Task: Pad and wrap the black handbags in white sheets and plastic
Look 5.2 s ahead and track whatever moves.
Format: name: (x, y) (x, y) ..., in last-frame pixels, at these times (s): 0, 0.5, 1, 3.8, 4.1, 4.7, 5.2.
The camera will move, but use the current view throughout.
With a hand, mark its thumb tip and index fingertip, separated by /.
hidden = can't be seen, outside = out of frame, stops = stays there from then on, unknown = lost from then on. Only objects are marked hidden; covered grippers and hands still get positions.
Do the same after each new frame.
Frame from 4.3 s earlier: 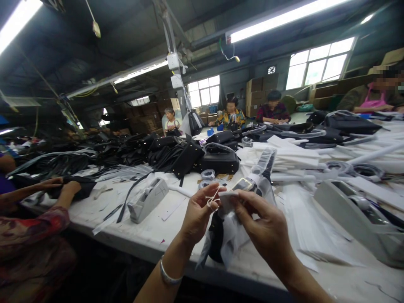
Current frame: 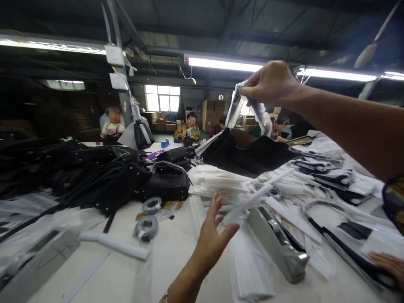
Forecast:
black handbag with gold clasp: (245, 153) outside outside outside stops
thin white wrapping sheet: hidden hidden hidden (197, 189) (204, 181) (174, 257) (195, 274)
left hand: (237, 225)/(216, 196) (137, 284)/(165, 275) unknown
right hand: (244, 89)/(250, 94) (191, 178)/(195, 190) (228, 291)/(222, 263) (198, 175)/(196, 175) (209, 174)/(209, 175) (200, 274)/(195, 272) (215, 278)/(212, 279)

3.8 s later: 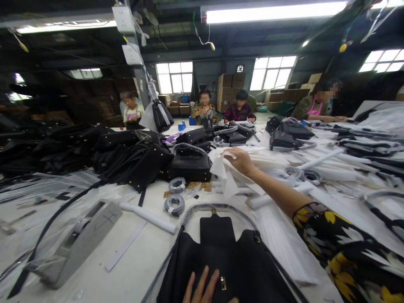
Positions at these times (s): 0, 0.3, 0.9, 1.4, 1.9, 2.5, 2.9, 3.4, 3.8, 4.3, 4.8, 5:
thin white wrapping sheet: (223, 171) (232, 163) (209, 236) (233, 256) outside (237, 291) (244, 296) (243, 294) (246, 292) (228, 282) (232, 295) (231, 294)
right hand: (224, 157)/(222, 156) (239, 155)/(238, 156) (237, 256)/(233, 253) (257, 263)/(251, 261) unknown

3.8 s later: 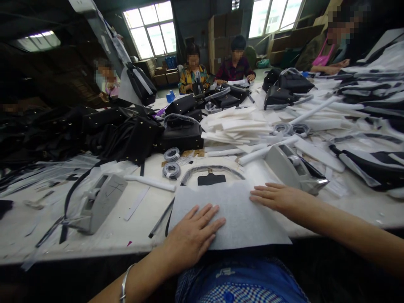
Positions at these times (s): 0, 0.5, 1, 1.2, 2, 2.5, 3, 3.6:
thin white wrapping sheet: (227, 216) (215, 213) (218, 220) (217, 219) (217, 211) (214, 205) (214, 199) (214, 196)
left hand: (210, 235)/(224, 221) (212, 226)/(215, 207) (213, 260)/(216, 222) (205, 254)/(217, 222) (204, 237)/(218, 216) (208, 231)/(215, 212) (201, 215)/(207, 200) (201, 206)/(208, 195)
right hand: (269, 198)/(247, 200) (223, 231)/(216, 205) (231, 251)/(219, 216) (234, 259)/(217, 217) (237, 237)/(220, 213) (227, 225)/(216, 204) (228, 216)/(217, 196) (227, 199)/(213, 194)

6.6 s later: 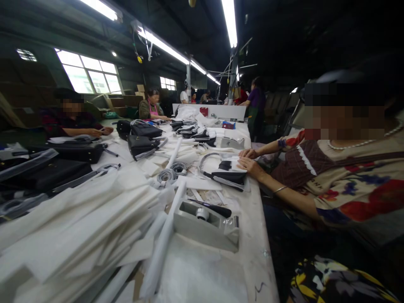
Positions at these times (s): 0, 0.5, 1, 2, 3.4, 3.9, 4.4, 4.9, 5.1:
right hand: (239, 166)/(224, 175) (231, 183)/(222, 193) unknown

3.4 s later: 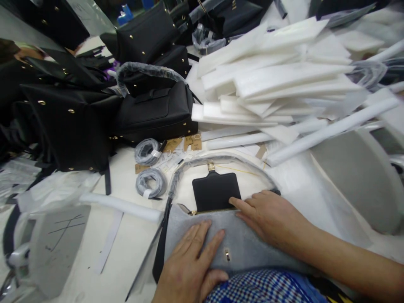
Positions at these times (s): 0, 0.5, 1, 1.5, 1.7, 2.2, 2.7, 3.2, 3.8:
black handbag with gold clasp: (224, 238) (228, 253) (224, 236) (225, 264) (226, 265) (228, 261) (227, 257) (227, 257) (226, 254)
thin white wrapping sheet: (226, 244) (232, 264) (237, 285) stops
left hand: (224, 270)/(221, 232) (228, 285)/(227, 239) (230, 292)/(227, 243) (232, 295)/(227, 245) (233, 299)/(228, 250) (233, 301)/(223, 267) outside/(239, 283) outside/(241, 288) outside/(239, 284)
right hand: (239, 212)/(231, 202) (240, 265)/(226, 227) (216, 189)/(216, 176) (225, 237)/(207, 230) (241, 259)/(214, 259) (242, 262)/(217, 255) (240, 264)/(218, 252) (229, 267)/(228, 263) (227, 264)/(227, 255)

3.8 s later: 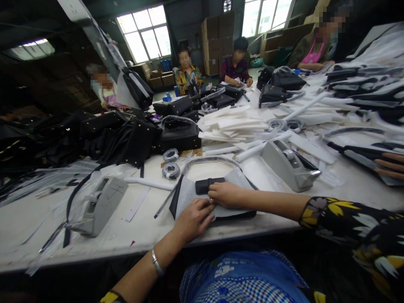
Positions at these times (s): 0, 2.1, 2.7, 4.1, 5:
black handbag with gold clasp: (211, 199) (210, 200) (210, 200) (211, 201) (206, 207)
flat white foam pad: hidden (237, 126) (209, 200) (213, 197) (202, 202)
left hand: (213, 217)/(217, 207) (201, 214)/(215, 203) (205, 220)/(213, 208) (217, 215)/(217, 197) (202, 217)/(207, 202)
right hand: (211, 200)/(212, 200) (239, 121)/(236, 120) (222, 205)/(208, 200) (248, 211)/(245, 215) (230, 235)/(223, 231)

